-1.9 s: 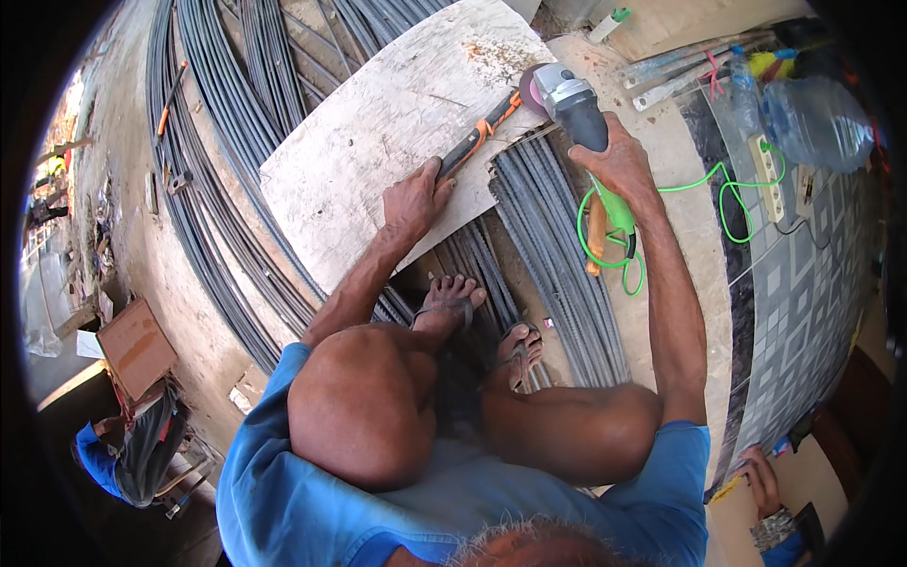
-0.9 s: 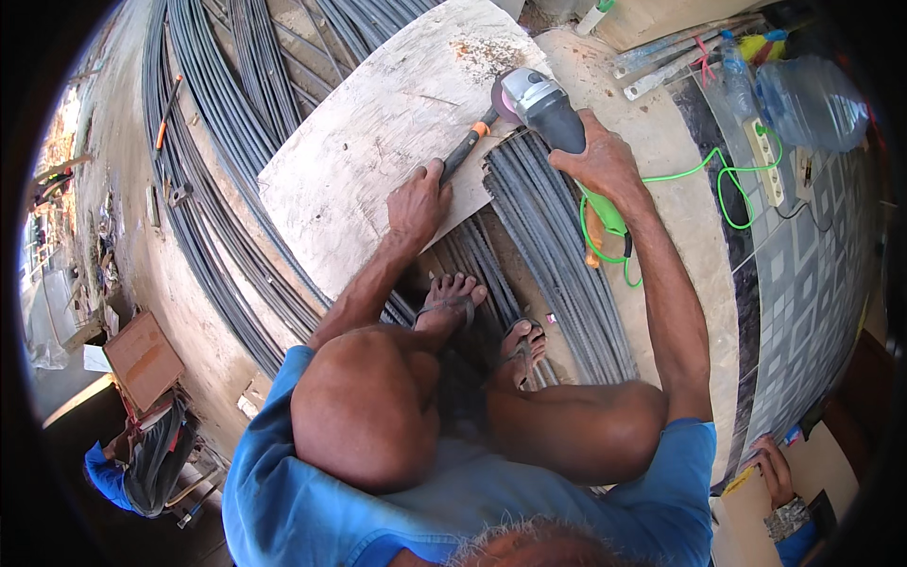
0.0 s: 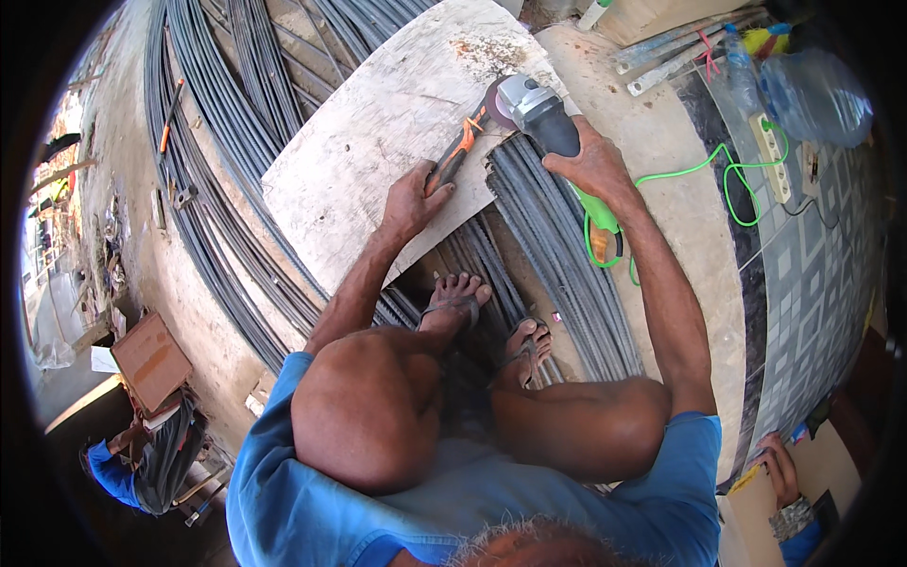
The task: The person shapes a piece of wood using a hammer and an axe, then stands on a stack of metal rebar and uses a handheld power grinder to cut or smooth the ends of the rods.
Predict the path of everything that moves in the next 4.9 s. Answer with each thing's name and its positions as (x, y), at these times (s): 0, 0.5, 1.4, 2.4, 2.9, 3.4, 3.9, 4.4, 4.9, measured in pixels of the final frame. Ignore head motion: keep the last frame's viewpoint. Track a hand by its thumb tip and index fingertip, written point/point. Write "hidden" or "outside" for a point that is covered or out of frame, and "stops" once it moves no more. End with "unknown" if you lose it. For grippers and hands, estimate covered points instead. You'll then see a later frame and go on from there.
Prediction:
left hand: (451, 191)/(434, 174) (449, 188)/(436, 180) (444, 185)/(432, 190) (438, 180)/(434, 195) (432, 181)/(431, 199) (428, 177)/(431, 199) (427, 180)/(435, 190) (423, 184)/(431, 199) (421, 184)/(431, 202)

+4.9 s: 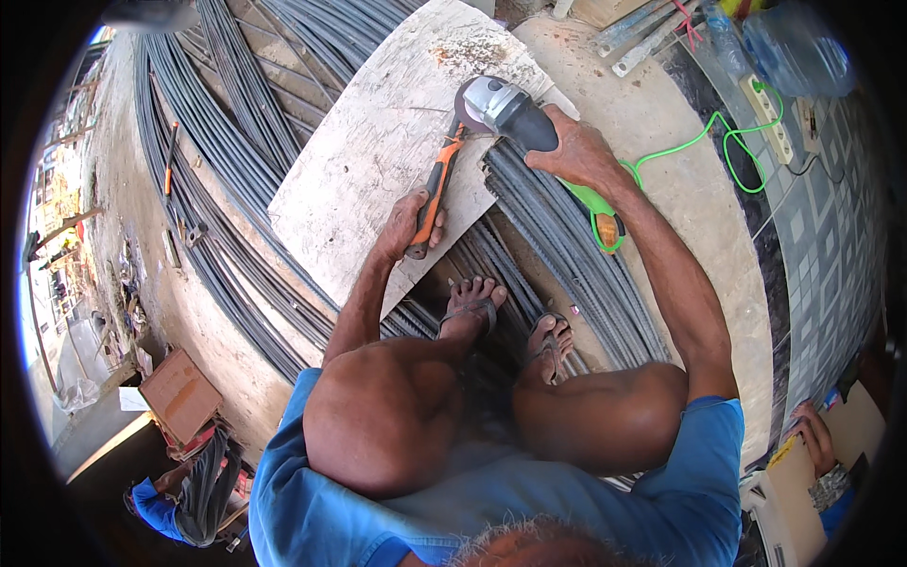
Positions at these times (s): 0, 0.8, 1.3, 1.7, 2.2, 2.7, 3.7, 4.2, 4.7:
right hand: (534, 159)/(546, 117) (545, 147)/(559, 109) (547, 158)/(560, 118) (550, 149)/(561, 114) (546, 156)/(555, 117) (542, 160)/(551, 120) (541, 156)/(550, 118) (538, 154)/(550, 116) (547, 155)/(559, 118)

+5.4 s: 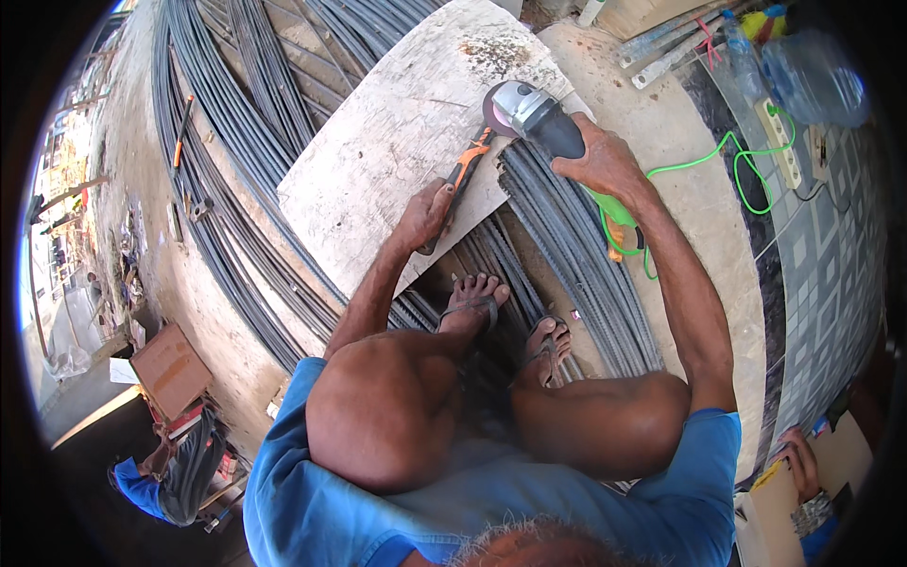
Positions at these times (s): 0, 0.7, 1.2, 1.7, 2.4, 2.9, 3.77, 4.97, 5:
green and black angle grinder: (565, 143) (576, 135) (563, 144) (587, 127) (584, 134) (591, 131) (578, 144) (604, 128) (604, 127)
left hand: (449, 187)/(448, 204) (456, 190)/(449, 197) (459, 193)/(446, 189) (462, 196)/(446, 188) (462, 203)/(450, 175) (463, 208)/(452, 175) (464, 213)/(455, 177) (467, 216)/(450, 182) (468, 216)/(450, 184)
right hand: (560, 164)/(572, 127) (572, 160)/(587, 119) (564, 164)/(576, 124) (579, 154)/(596, 115) (580, 156)/(598, 118) (585, 155)/(604, 115) (575, 169)/(592, 127) (593, 155)/(612, 117) (597, 153)/(616, 116)

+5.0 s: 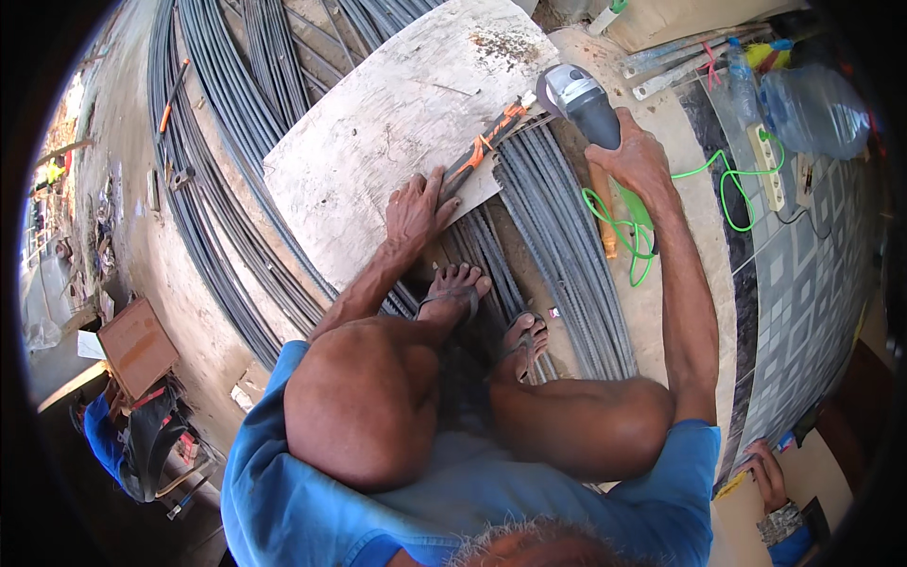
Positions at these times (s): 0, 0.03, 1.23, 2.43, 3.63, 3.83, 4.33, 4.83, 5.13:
green and black angle grinder: (601, 130) (602, 130) (646, 192) (560, 182) (571, 191) (576, 189) (571, 193) (584, 188) (583, 188)
orange and black hammer handle: (459, 169) (460, 168) (455, 148) (440, 96) (451, 108) (446, 113) stops
left hand: (454, 205)/(440, 170) (455, 205)/(441, 171) (464, 125)/(454, 120) (406, 65)/(396, 77) (426, 96)/(413, 89) (420, 105)/(413, 94) (412, 109)/(409, 99) (397, 113)/(402, 102) (392, 121)/(399, 103)
right hand: (588, 155)/(609, 122) (592, 153)/(614, 121) (637, 203)/(638, 186) (545, 200)/(554, 156) (561, 208)/(562, 167) (564, 206)/(566, 164) (562, 211)/(559, 169) (571, 206)/(570, 167) (571, 208)/(571, 162)

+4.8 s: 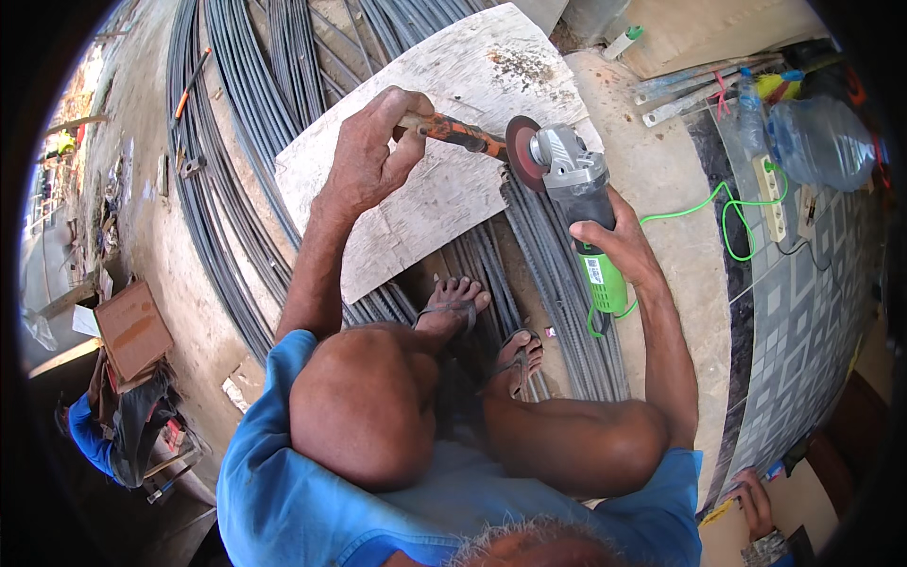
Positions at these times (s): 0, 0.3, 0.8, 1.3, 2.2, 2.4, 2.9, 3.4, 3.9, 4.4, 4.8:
green and black angle grinder: (590, 213) (588, 212) (605, 214) (651, 217) (641, 199) (636, 201) (634, 197) (637, 204) (659, 203) (663, 208) (666, 207)
orange and black hammer handle: (459, 135) (460, 133) (471, 132) (416, 149) (492, 244) (489, 249) (489, 245) (483, 246) (536, 221) (537, 282) (536, 288)
left hand: (415, 124)/(421, 114) (409, 131)/(418, 115) (407, 119)/(411, 93) (417, 98)/(433, 116) (544, 288)/(575, 260) (543, 294)/(582, 260) (545, 294)/(580, 265) (545, 290)/(581, 264) (558, 255)/(571, 202) (605, 269)/(601, 257) (599, 261)/(602, 241)
right hand: (575, 229)/(577, 191) (575, 231)/(578, 186) (596, 222)/(594, 193) (670, 196)/(636, 201) (657, 182)/(628, 184) (658, 181)/(630, 183) (655, 180)/(626, 184) (660, 185)/(633, 189) (684, 187)/(648, 184) (693, 194)/(654, 185) (693, 192)/(657, 183)

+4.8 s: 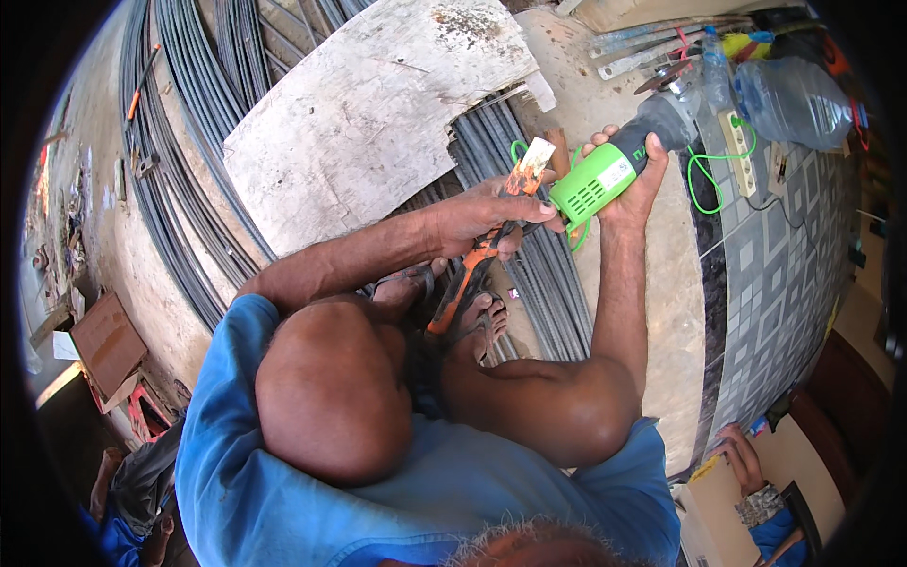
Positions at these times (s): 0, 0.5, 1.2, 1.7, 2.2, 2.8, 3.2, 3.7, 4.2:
green and black angle grinder: (624, 155) (598, 145) (470, 61) (432, 80) (446, 67) (456, 67) stops
orange and black hammer handle: (486, 244) (405, 220) (439, 192) (433, 198) (450, 181) (393, 204) (394, 207) (359, 203) (333, 163)
left hand: (551, 209)/(555, 191) (446, 196)/(465, 188) (492, 161)/(488, 159) (471, 150)/(466, 157) (487, 126)/(478, 134) (422, 159)/(413, 177) (418, 152)/(421, 165) (372, 145)/(427, 167) (305, 98)/(360, 109)
right hand: (653, 139)/(613, 131) (602, 125)/(600, 121) (490, 41)/(455, 62) (432, 89)/(437, 86) (435, 95)/(461, 81) (468, 109)/(502, 77) (476, 120)/(504, 76) stops

